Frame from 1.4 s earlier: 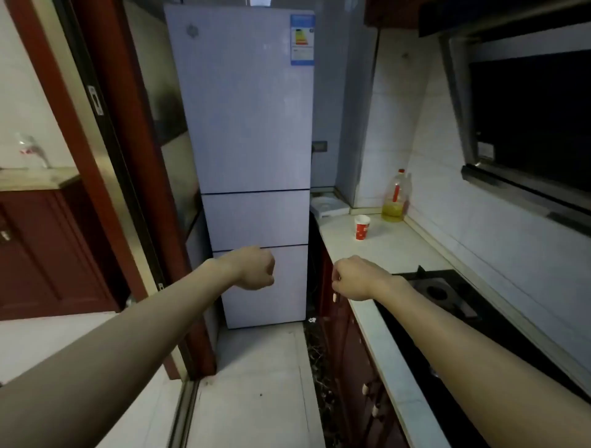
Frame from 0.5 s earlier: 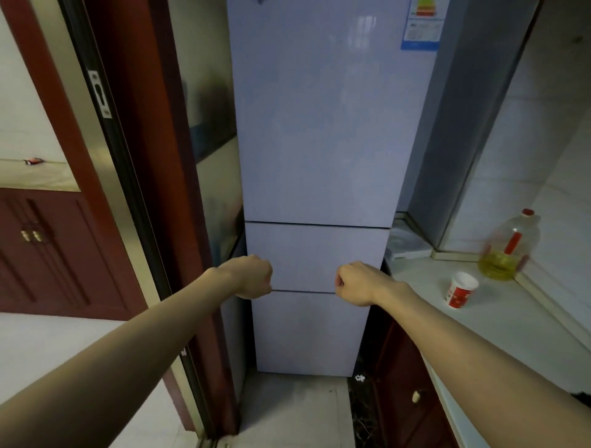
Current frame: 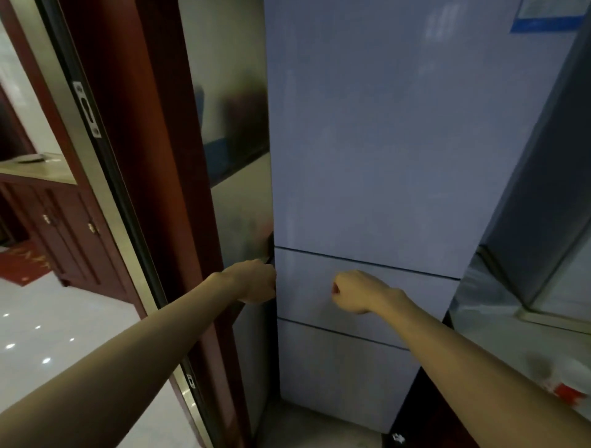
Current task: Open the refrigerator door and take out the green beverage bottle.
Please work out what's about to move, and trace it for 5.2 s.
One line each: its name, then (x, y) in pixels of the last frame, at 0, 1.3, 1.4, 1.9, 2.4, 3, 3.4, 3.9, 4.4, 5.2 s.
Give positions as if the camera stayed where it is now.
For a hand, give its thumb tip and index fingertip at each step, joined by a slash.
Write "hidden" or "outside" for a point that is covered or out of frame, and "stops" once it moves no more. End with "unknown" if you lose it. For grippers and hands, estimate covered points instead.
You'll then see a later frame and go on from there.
upper refrigerator door: (397, 129) (352, 129) (350, 133) (356, 148) (397, 203) (547, 217) outside outside outside (398, 179)
green soda bottle: hidden hidden hidden hidden (324, 254) (324, 254) (450, 326) (471, 310) (398, 274) (280, 315)
yellow bottle cap: hidden hidden hidden hidden (322, 207) (322, 207) (469, 262) (478, 239) (385, 209) (262, 254)
left hand: (274, 287)/(261, 295) (265, 247)/(261, 251) (265, 247)/(261, 251) (256, 280)/(265, 282) (290, 292)/(304, 292) (369, 259)/(363, 245) (483, 347)/(467, 289) (514, 323)/(483, 274) (434, 283)/(400, 245) (302, 311)/(283, 288)
right hand: (344, 294)/(349, 300) (279, 207)/(272, 186) (274, 209)/(270, 192) (265, 254)/(274, 253) (313, 324)/(324, 337) (401, 404)/(407, 408) (452, 412)/(464, 429) (482, 426)/(500, 443) (424, 400)/(430, 409) (377, 270)/(369, 221)

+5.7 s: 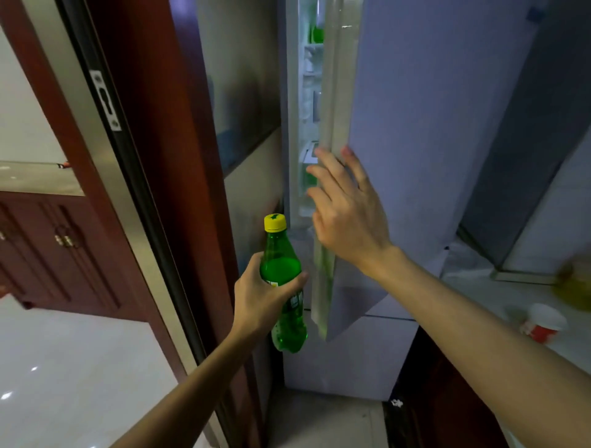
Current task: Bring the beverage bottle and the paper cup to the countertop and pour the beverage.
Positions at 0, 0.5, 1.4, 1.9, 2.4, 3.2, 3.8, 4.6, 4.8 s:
upper refrigerator door: (416, 143) (354, 121) (360, 102) (377, 108) stops
green soda bottle: (283, 286) (266, 244) (290, 210) (293, 207) (323, 213) (497, 279) (527, 286) (522, 293) (546, 298)
yellow bottle cap: (275, 223) (252, 187) (285, 162) (293, 161) (327, 167) (524, 225) (564, 242) (551, 257) (580, 261)
red and white paper cup: (542, 324) (542, 324) (542, 324) (542, 324) (542, 324) (542, 324) (542, 324) (549, 317) (582, 328)
left hand: (306, 275)/(284, 262) (282, 232)/(265, 225) (305, 196)/(289, 193) (308, 195)/(294, 190) (339, 206)/(326, 197) (524, 285)/(508, 267) (551, 293)/(537, 278) (539, 301)/(530, 287) (565, 309)/(558, 294)
right hand: (322, 190)/(320, 189) (273, 177)/(276, 162) (300, 163)/(283, 147) (304, 162)/(285, 147) (348, 183)/(337, 169) (552, 298)/(558, 283) (564, 323)/(587, 321) (529, 312)/(570, 320) (561, 323)/outside

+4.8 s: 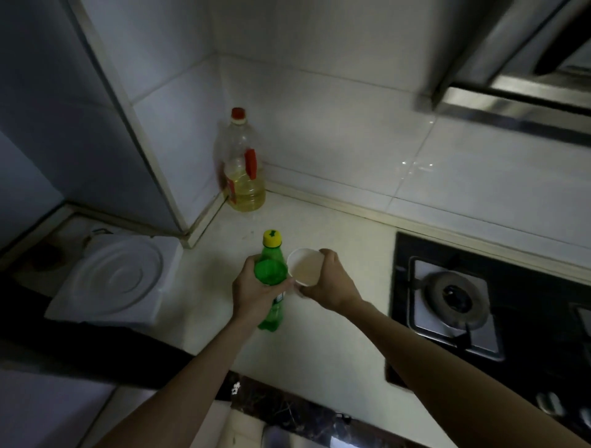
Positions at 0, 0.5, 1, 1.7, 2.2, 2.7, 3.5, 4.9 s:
green soda bottle: (271, 282) (497, 357) outside outside outside outside outside outside
yellow bottle cap: (272, 238) (529, 302) outside outside outside outside outside hidden
red and white paper cup: (306, 270) (559, 392) outside outside outside outside outside outside
left hand: (295, 283)/(271, 263) (540, 377)/(503, 329) outside outside outside outside outside outside
right hand: (296, 288)/(319, 253) (527, 396)/(567, 361) outside outside outside outside outside outside

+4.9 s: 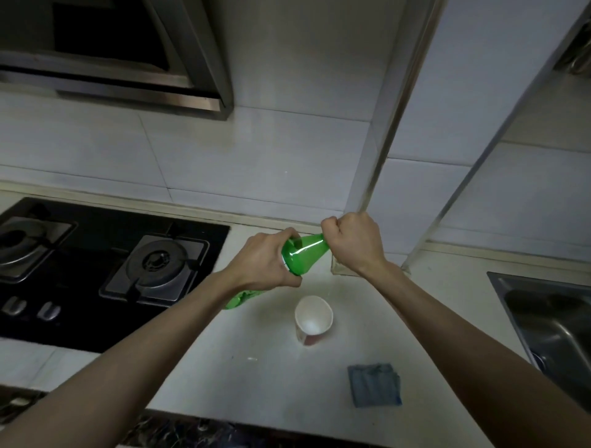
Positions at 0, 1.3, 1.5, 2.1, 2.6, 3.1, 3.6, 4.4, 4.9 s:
green soda bottle: (282, 268) (295, 278) (292, 274) (274, 287) (267, 288) (259, 302) (247, 321) stops
yellow bottle cap: hidden (340, 230) (336, 233) (322, 244) (315, 249) (318, 262) (336, 292) (344, 300) (343, 300)
left hand: (300, 279)/(299, 245) (319, 287)/(311, 256) (315, 284)/(311, 251) (295, 302)/(302, 275) (288, 302)/(293, 276) (279, 317)/(280, 292) (267, 333)/(269, 304) (262, 335)/(264, 307) (260, 334)/(261, 308)
right hand: (331, 216)/(346, 242) (333, 214)/(351, 237) (338, 212)/(350, 235) (319, 246)/(310, 225) (314, 255)/(302, 244) (316, 270)/(307, 255) (335, 296)/(331, 285) (341, 303)/(341, 292) (340, 304)/(340, 293)

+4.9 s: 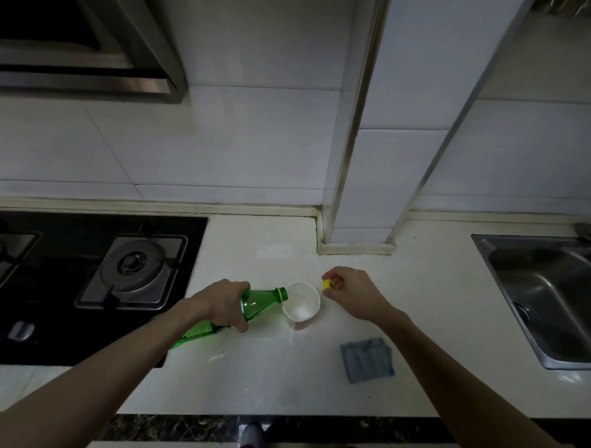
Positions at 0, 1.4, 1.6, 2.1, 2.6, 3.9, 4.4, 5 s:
green soda bottle: (231, 313) (238, 293) (236, 293) (227, 286) (218, 284) (202, 273) (209, 266) (253, 276)
yellow bottle cap: (327, 284) (283, 254) (280, 254) (271, 246) hidden hidden hidden hidden
left hand: (244, 328)/(244, 302) (257, 307)/(262, 280) (257, 306)/(262, 279) (247, 301)/(250, 272) (237, 299)/(244, 267) (217, 286)/(219, 256) (231, 278)/(233, 248) (278, 286)/(276, 255)
right hand: (325, 288)/(324, 276) (286, 261)/(274, 247) (265, 238)/(294, 257) (253, 244)/(279, 251) (246, 236)/(276, 264) (234, 214)/(245, 233) (240, 204)/(258, 229) (277, 209)/(305, 232)

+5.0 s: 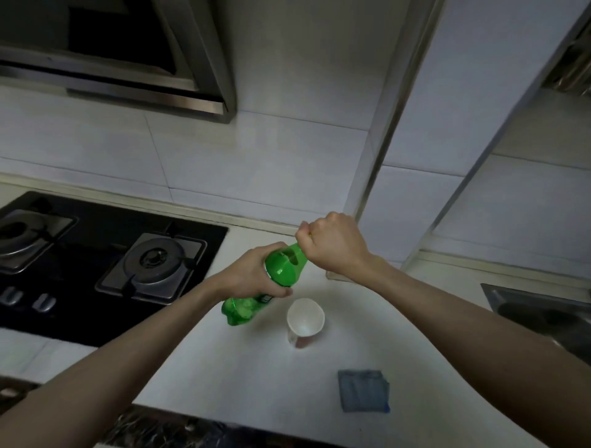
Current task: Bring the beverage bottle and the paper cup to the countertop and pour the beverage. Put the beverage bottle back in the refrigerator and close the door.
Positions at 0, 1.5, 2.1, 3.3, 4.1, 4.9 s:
green soda bottle: (270, 280) outside hidden hidden hidden hidden
left hand: (290, 293)/(293, 264) outside unknown
right hand: (302, 221)/(324, 245) outside unknown

